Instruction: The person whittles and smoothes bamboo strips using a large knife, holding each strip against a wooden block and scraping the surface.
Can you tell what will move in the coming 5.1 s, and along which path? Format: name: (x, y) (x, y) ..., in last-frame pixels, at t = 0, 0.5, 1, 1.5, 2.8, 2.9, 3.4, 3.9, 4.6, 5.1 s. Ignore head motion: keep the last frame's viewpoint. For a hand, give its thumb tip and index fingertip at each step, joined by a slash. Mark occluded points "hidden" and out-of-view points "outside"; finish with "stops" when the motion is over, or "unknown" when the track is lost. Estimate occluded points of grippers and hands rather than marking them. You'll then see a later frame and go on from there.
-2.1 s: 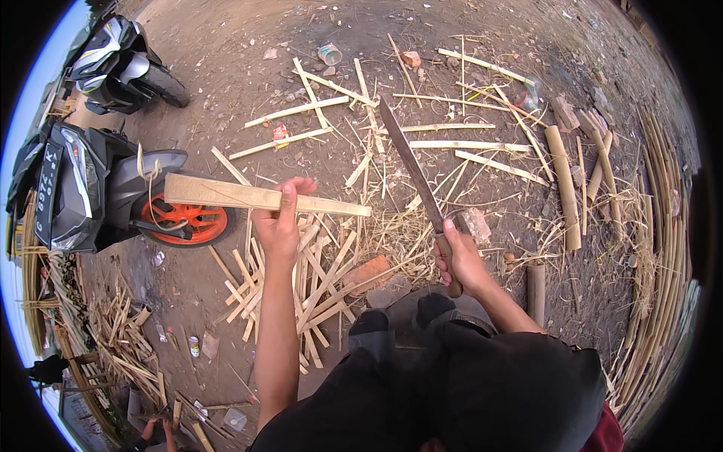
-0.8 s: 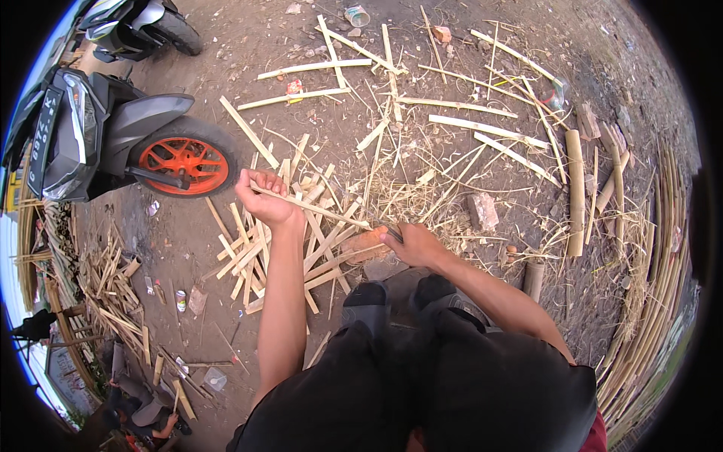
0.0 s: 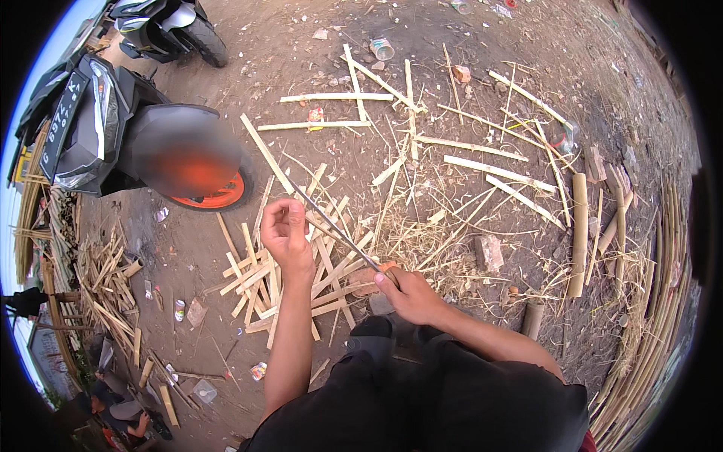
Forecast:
large knife: (348, 241) (322, 188) (362, 260) (339, 231) (377, 261) (371, 233) (367, 221) (377, 236) (400, 270) (409, 175)
flat bamboo strip: (324, 229) (320, 236) (330, 235) (333, 223) (328, 226) (331, 229) (332, 230) (337, 228) (340, 227) (359, 220)
left hand: (296, 202)/(297, 203) (296, 201)/(291, 205) (290, 203)/(289, 206) (291, 187)/(286, 194) (273, 179)/(285, 194) (272, 179)/(285, 194) (293, 170)/(303, 190) (295, 174)/(306, 188) (305, 173)/(316, 186) (339, 157)/(346, 159)
right hand: (380, 274)/(392, 286) (362, 214)/(399, 240) (377, 274)/(384, 291) (363, 266)/(364, 280) (389, 274)/(396, 297) (387, 250)/(391, 275) (387, 238)/(393, 265) (390, 252)/(403, 277) (407, 289)/(411, 297) (398, 229)/(407, 247)

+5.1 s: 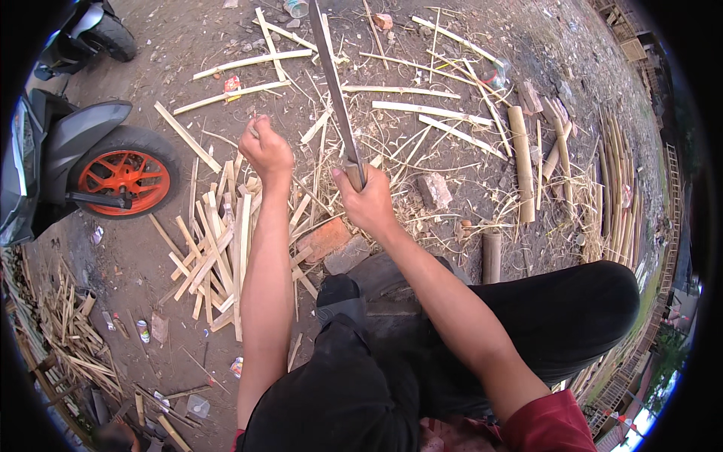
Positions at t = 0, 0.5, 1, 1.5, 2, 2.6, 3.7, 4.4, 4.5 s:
large knife: (343, 122) (330, 116) (354, 232) (364, 239) (350, 207) (343, 230) (265, 213) (268, 174) (268, 174)
flat bamboo strip: (296, 181) (301, 184) (287, 185) (280, 189) (266, 204) (270, 197) (265, 223) (257, 219) (256, 220)
left hand: (263, 117)/(271, 119) (273, 114)/(276, 126) (248, 128)/(258, 141) (234, 134)/(247, 149) (204, 151)/(222, 172) (219, 135)/(233, 150) (198, 194)/(208, 214) (210, 197)/(215, 215) (209, 198)/(214, 215)
right hand: (341, 182)/(353, 199) (331, 170)/(346, 178) (362, 253)/(365, 260) (364, 250)/(369, 254) (353, 222)/(362, 244) (364, 253)/(376, 265) (289, 229)/(305, 264) (279, 228)/(288, 231) (278, 225)/(289, 231)

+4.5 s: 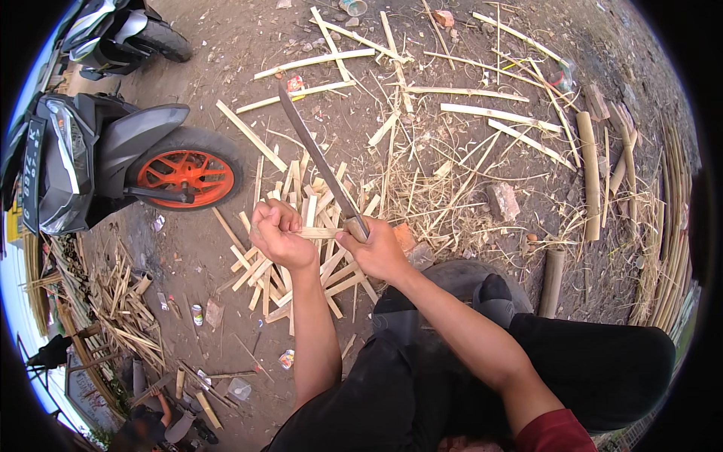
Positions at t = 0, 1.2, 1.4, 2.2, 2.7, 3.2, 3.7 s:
large knife: (331, 182) (310, 239) (313, 249) (343, 235) (328, 240) (383, 247) (420, 257)
flat bamboo strip: (316, 233) (326, 247) (332, 252) (333, 245) (331, 249) (332, 253) (334, 263)
left hand: (267, 209)/(273, 226) (247, 252)/(264, 261) (258, 265)/(272, 272) (251, 250)/(269, 260) (247, 260)/(266, 269) (245, 263)/(263, 272) (247, 275)/(266, 282)
right hand: (340, 235)/(351, 241) (354, 261)/(366, 281) (351, 272)/(365, 285) (367, 256)/(385, 271) (368, 254)/(385, 267) (397, 255)/(410, 268) (414, 255)/(425, 264)

